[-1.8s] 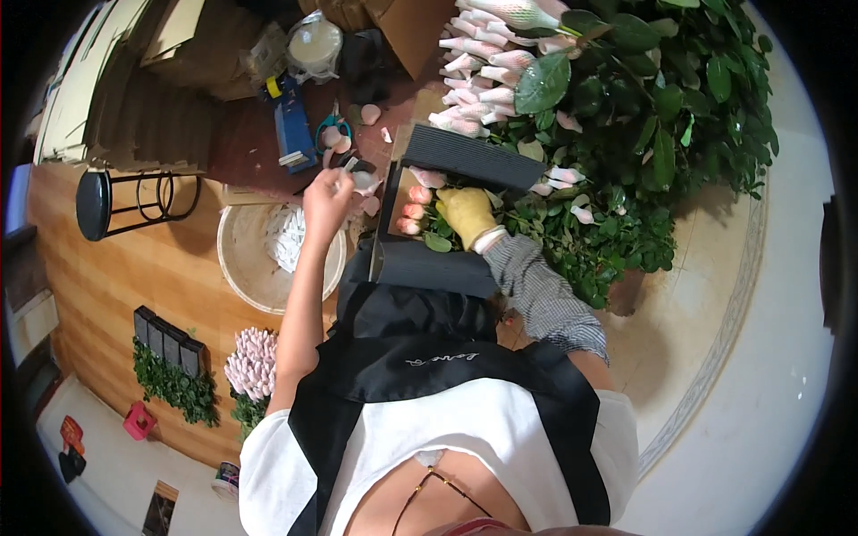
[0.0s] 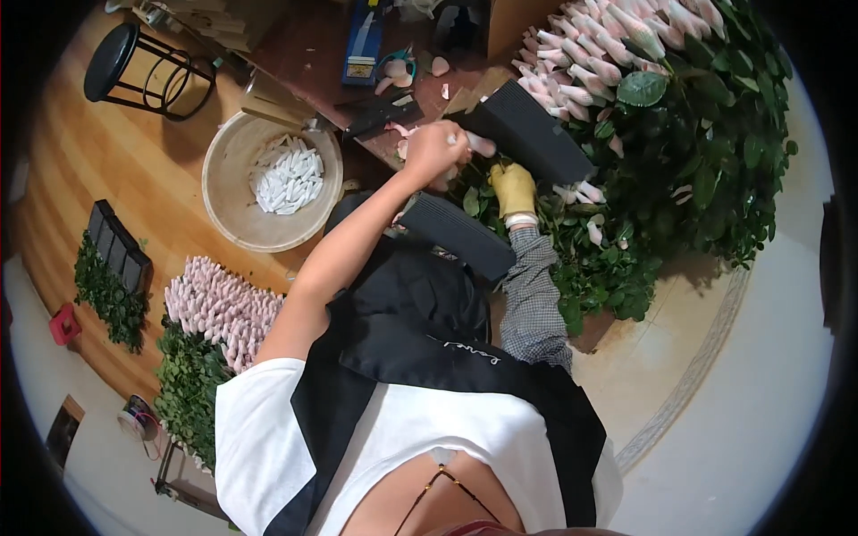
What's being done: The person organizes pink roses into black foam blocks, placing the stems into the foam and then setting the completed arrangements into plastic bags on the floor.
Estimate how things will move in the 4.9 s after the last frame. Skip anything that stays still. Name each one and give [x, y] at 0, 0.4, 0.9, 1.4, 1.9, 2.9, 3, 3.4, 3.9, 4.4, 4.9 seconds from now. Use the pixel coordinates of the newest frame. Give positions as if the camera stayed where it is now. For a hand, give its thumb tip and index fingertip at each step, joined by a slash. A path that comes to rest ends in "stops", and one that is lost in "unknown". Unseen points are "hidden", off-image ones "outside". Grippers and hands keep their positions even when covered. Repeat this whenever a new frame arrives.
white mesh bud sleeve: [477, 143] [298, 173] hidden hidden hidden hidden hidden hidden hidden hidden hidden
bunch of pink roses: [463, 181] [468, 157] [466, 159] [466, 159] [455, 162] [468, 151] [468, 151] [471, 154] [465, 147] stops
left hand: [462, 133]/[459, 136] [281, 163]/[279, 167] [317, 149]/[316, 146] [412, 149]/[414, 148] [415, 168]/[418, 165] [434, 188]/[438, 178] [437, 186]/[440, 176] [447, 181]/[446, 170] [461, 150]/[458, 139] [458, 147]/[459, 128] [464, 153]/[463, 133]
right hand: [492, 163]/[502, 174] [494, 160]/[504, 158] [489, 161]/[498, 161] [484, 180]/[491, 168] [442, 192]/[446, 185] [457, 176]/[461, 165] [459, 175]/[463, 164] [476, 176]/[490, 166] [476, 170]/[475, 143] [482, 156]/[486, 144] [475, 169]/[477, 135]

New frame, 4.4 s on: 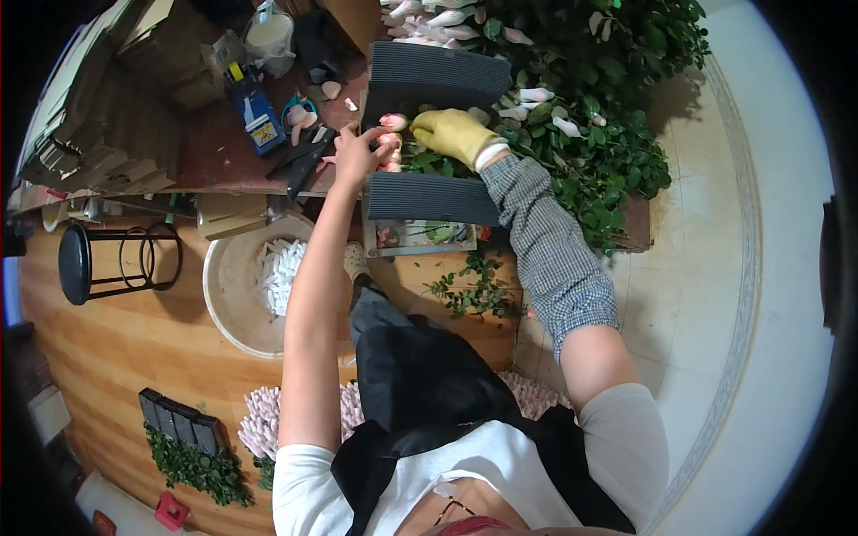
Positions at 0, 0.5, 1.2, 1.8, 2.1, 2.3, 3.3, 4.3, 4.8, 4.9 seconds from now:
black corrugated sheet: hidden hidden hidden hidden hidden hidden hidden [432, 30] [438, 36] [430, 56]
bunch of pink roses: [393, 142] [398, 145] [395, 163] [391, 167] [388, 172] [388, 175] [394, 151] hidden hidden hidden
left hand: [394, 143]/[384, 128] [403, 143]/[390, 129] [397, 155]/[387, 141] [362, 164]/[357, 166] [381, 155]/[369, 155] [382, 156]/[371, 155] [415, 172]/[411, 179] [367, 171]/[375, 180] [363, 195]/[355, 203] [363, 193]/[353, 201]
right hand: [416, 134]/[414, 123] [421, 149]/[400, 120] [414, 154]/[400, 130] [410, 149]/[414, 142] [405, 159]/[403, 148] [405, 160]/[400, 146] unknown

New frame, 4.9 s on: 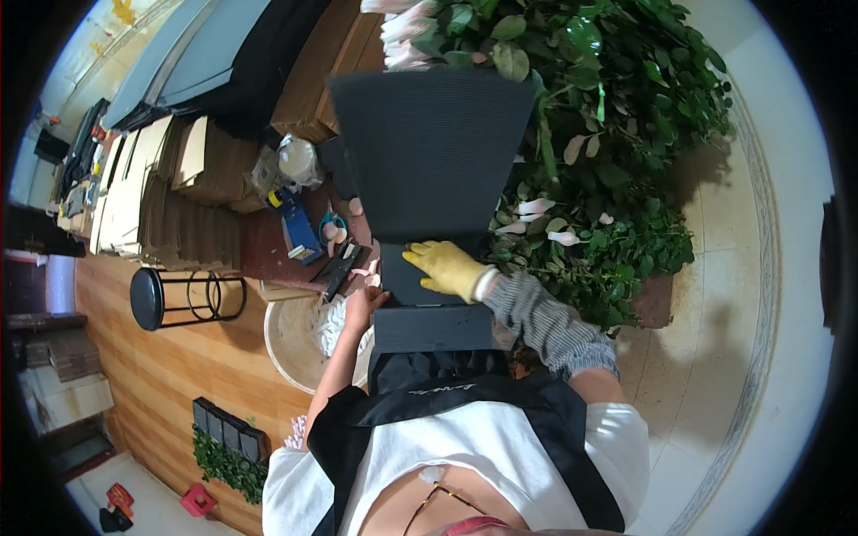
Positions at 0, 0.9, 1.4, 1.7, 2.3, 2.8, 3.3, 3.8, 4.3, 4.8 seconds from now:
black corrugated sheet: [429, 188] [426, 222] [417, 222] [421, 224] [431, 214] [438, 214] stops
small brown cardboard piece: [192, 150] [192, 150] [202, 140] [196, 138] [403, 271] [400, 260] [410, 261] stops
rose stem with netted bud: hidden hidden hidden hidden [459, 111] [459, 111] [482, 95] [478, 256] [455, 249] [474, 283]
left hand: [388, 293]/[382, 297] [354, 224]/[344, 203] [214, 155]/[192, 161] [209, 170]/[182, 162] [396, 274]/[385, 280] [409, 285]/[402, 279] [428, 299]/[419, 286] [418, 300]/[422, 283] [417, 293]/[408, 281] [395, 285]/[397, 279]
right hand: [424, 281]/[408, 252] [432, 277]/[414, 248] [432, 284]/[413, 256] [429, 282]/[411, 257] [425, 271]/[425, 268] [418, 279]/[409, 258] [542, 122]/[547, 86] [503, 237]/[502, 240] [520, 237]/[510, 218] [536, 300]/[529, 288]

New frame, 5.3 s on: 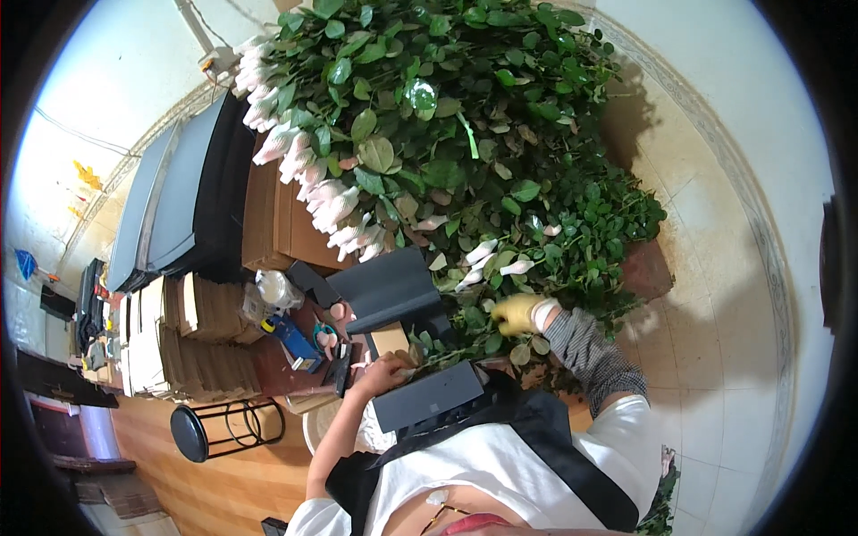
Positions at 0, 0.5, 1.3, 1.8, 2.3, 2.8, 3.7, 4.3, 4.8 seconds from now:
rose stem with netted bud: hidden [419, 177] [412, 185] [466, 340] [467, 339] [467, 339] hidden hidden hidden
rose stem with netted bud: hidden hidden hidden hidden hidden [450, 196] [462, 309] [466, 339] [479, 337]
left hand: [403, 377]/[409, 366] [405, 376]/[405, 364] [407, 373]/[406, 363] [406, 370]/[402, 354] [399, 369]/[392, 351] [400, 366]/[397, 348] [403, 367]/[405, 353] [389, 365]/[393, 351] [393, 364]/[392, 354]
right hand: [502, 324]/[494, 312] [447, 147]/[447, 142] [443, 181]/[443, 183] [494, 323]/[494, 326] [485, 191]/[479, 171] [496, 188]/[491, 182] [535, 280]/[525, 276] [521, 332]/[512, 328] [526, 328]/[519, 306]

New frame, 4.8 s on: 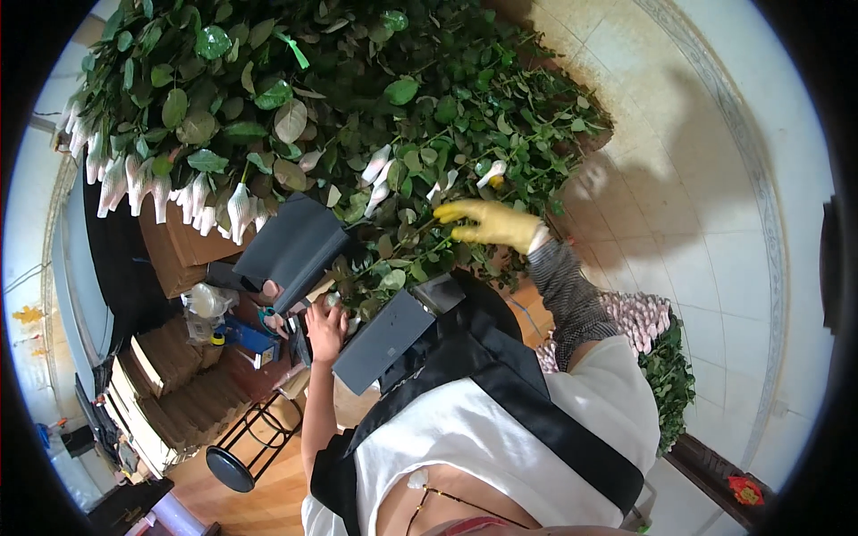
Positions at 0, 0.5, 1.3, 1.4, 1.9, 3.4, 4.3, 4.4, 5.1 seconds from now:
rose stem with netted bud: hidden hidden hidden hidden [253, 32] [194, 51] [333, 180] [339, 233] [319, 318]
left hand: [345, 314]/[339, 305] [347, 316]/[340, 308] [357, 311]/[347, 303] [356, 313]/[346, 304] [361, 307]/[351, 296] [355, 308]/[336, 287] [355, 309]/[335, 293] stops
right hand: [457, 227]/[442, 206] [543, 133]/[540, 130] [473, 96]/[471, 84] [470, 94]/[467, 80] [444, 237]/[429, 230] [218, 29]/[217, 33] [355, 152]/[350, 157] [356, 200]/[348, 203] [341, 304]/[316, 297]

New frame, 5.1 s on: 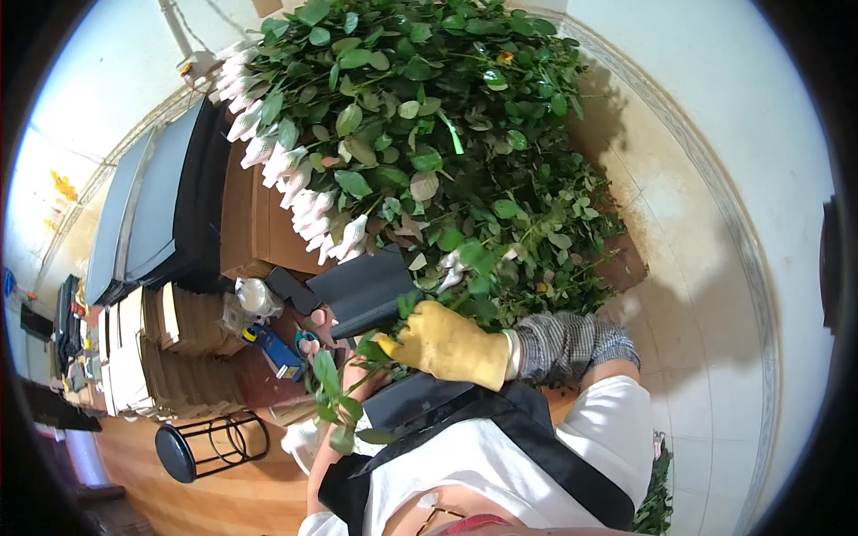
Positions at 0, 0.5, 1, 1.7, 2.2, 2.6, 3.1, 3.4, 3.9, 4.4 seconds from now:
rose stem with netted bud: [395, 346] [443, 319] [458, 318] [458, 318] [458, 318] [458, 318] [458, 318] [458, 318] hidden hidden
rose stem with netted bud: hidden hidden hidden [369, 22] [391, 34] [398, 63] [410, 90] [468, 76] [490, 289] [469, 325]
left hand: [384, 372]/[373, 347] [388, 365]/[377, 343] [388, 371]/[374, 352] [392, 368]/[376, 350] stops
right hand: [411, 344]/[390, 331] [460, 316]/[462, 318] [456, 225]/[443, 211] outside outside [471, 58]/[459, 37] [469, 57]/[451, 34] [531, 58]/[525, 53] [537, 249]/[511, 227] [490, 304]/[491, 297]

